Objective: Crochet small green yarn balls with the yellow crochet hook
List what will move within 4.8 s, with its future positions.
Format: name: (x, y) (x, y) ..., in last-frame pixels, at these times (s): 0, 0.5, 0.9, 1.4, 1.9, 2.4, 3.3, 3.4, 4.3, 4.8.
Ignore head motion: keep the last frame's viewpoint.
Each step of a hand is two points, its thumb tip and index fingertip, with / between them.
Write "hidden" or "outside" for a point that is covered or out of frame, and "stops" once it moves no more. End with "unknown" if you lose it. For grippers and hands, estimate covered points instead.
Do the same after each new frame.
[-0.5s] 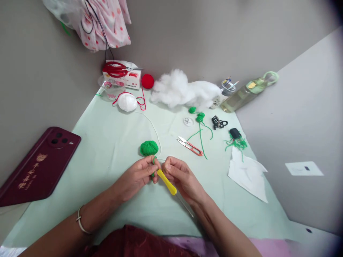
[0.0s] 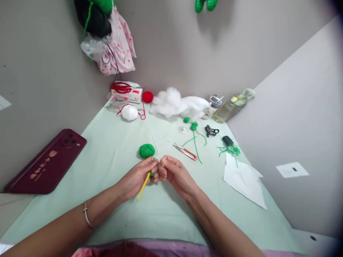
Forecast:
yellow crochet hook: (144, 186) (142, 193) (146, 182) (146, 182) (156, 184) (158, 187) (157, 190) (157, 189) (156, 191) (154, 192)
right hand: (162, 158)/(165, 170) (163, 165)/(167, 173) (174, 153)/(175, 161) (171, 151)/(172, 162) (167, 156)/(166, 163) (160, 168)/(155, 170) (160, 161)/(161, 164) (160, 160)/(160, 164) (161, 163)/(160, 167) (161, 163)/(162, 167)

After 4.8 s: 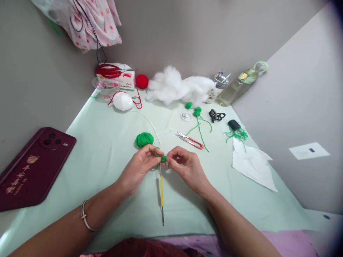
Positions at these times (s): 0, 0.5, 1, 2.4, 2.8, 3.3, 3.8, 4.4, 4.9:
yellow crochet hook: (162, 191) (160, 192) (159, 194) (153, 188) (153, 191) (151, 190) (155, 192) (201, 163) (197, 173)
small green crochet piece: (163, 158) (163, 159) (161, 161) (155, 154) (156, 156) (155, 155) (155, 154) (161, 156) (166, 167)
orange thread snips: (191, 141) (191, 141) (191, 141) (179, 148) (167, 155) (188, 135) (194, 141) stops
left hand: (165, 157)/(159, 157) (166, 156)/(161, 157) (164, 157)/(158, 154) (157, 151)/(153, 148) (160, 153)/(156, 150) (158, 152)/(153, 149) (157, 150)/(156, 149) (165, 157)/(166, 153) (175, 173)/(171, 146)
right hand: (166, 158)/(168, 162) (165, 160)/(167, 164) (170, 162)/(171, 164) (180, 153)/(178, 152) (165, 160)/(164, 160) (179, 153)/(172, 143) (156, 176)/(144, 175) (178, 160)/(171, 159) (170, 168)/(168, 168)

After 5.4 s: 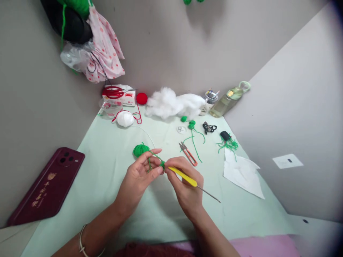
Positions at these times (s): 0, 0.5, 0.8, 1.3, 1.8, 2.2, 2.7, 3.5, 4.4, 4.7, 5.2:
yellow crochet hook: (184, 177) (185, 156) (186, 165) (193, 165) (195, 179) (197, 165) (198, 165) (196, 162) (201, 186) (195, 200) (196, 190)
small green crochet piece: (162, 165) (169, 157) (165, 157) (168, 161) (171, 172) (169, 172) (168, 171) (167, 171) (164, 170) (163, 170) (162, 172)
left hand: (164, 167)/(161, 152) (169, 158)/(167, 146) (166, 154)/(166, 145) (167, 158)/(166, 146) (173, 171)/(167, 150) (169, 169)/(167, 152) (167, 167)/(166, 152) (166, 165)/(167, 153) (164, 168)/(162, 153) (162, 170)/(161, 157) (164, 167)/(167, 154)
right hand: (166, 168)/(164, 168) (172, 155)/(176, 156) (168, 159)/(171, 159) (178, 161)/(174, 160) (176, 171)/(173, 169) (184, 164)/(177, 165) (184, 164)/(175, 166) (185, 161)/(177, 164) (178, 177)/(169, 178) (175, 182)/(165, 179) (177, 179)/(169, 173)

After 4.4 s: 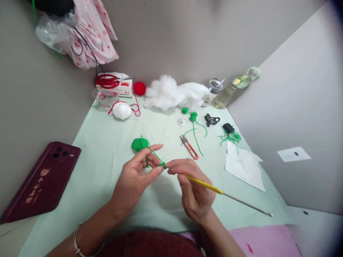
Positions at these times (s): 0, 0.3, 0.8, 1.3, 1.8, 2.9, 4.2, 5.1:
yellow crochet hook: (204, 184) (198, 199) (199, 188) (179, 196) (198, 162) (187, 191) (207, 170) (198, 175)
right hand: (179, 174)/(168, 174) (175, 178)/(164, 176) (178, 175)/(168, 170) (171, 171)/(161, 167) (181, 161)/(173, 160) (172, 171)/(163, 165) (187, 168)/(176, 169) (176, 168)/(167, 165)

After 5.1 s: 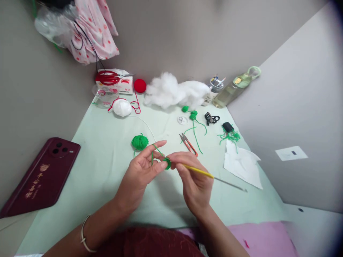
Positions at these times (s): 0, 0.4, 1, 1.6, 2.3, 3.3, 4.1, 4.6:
yellow crochet hook: (198, 171) (206, 162) (206, 163) (206, 172) (198, 170) (204, 177) (187, 190) (201, 158)
small green crochet piece: (168, 163) (161, 161) (166, 164) (165, 165) (168, 164) (166, 164) (167, 172) (169, 165)
left hand: (169, 159)/(167, 142) (165, 156)/(166, 146) (166, 160)/(166, 147) (165, 161)/(164, 148) (169, 160)/(166, 145) (166, 161)/(166, 147) (170, 159)/(172, 150) (169, 162)/(170, 151)
right hand: (177, 164)/(168, 161) (185, 160)/(176, 159) (188, 161)/(178, 161) (183, 167)/(172, 168) (175, 165)/(167, 162) (181, 169)/(171, 165) (176, 170)/(169, 163) (188, 158)/(179, 159)

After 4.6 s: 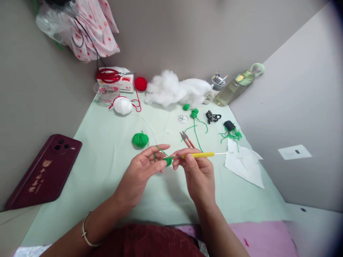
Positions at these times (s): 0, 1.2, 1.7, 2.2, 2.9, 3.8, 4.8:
yellow crochet hook: (200, 155) (178, 195) (184, 187) (187, 151) (192, 152) (195, 152) (197, 186)
small green crochet piece: (168, 162) hidden hidden (167, 153) (166, 154) stops
left hand: (168, 159)/(169, 148) (169, 160)/(169, 146) (170, 158)/(170, 145) (169, 151)/(168, 144) (168, 153)/(165, 148) (166, 151)/(167, 141) (169, 154)/(164, 140)
right hand: (187, 155)/(178, 156) (172, 172)/(161, 165) (173, 166)/(164, 160) (172, 149)/(165, 151) (175, 151)/(172, 150) (179, 151)/(174, 149) (177, 165)/(166, 163)

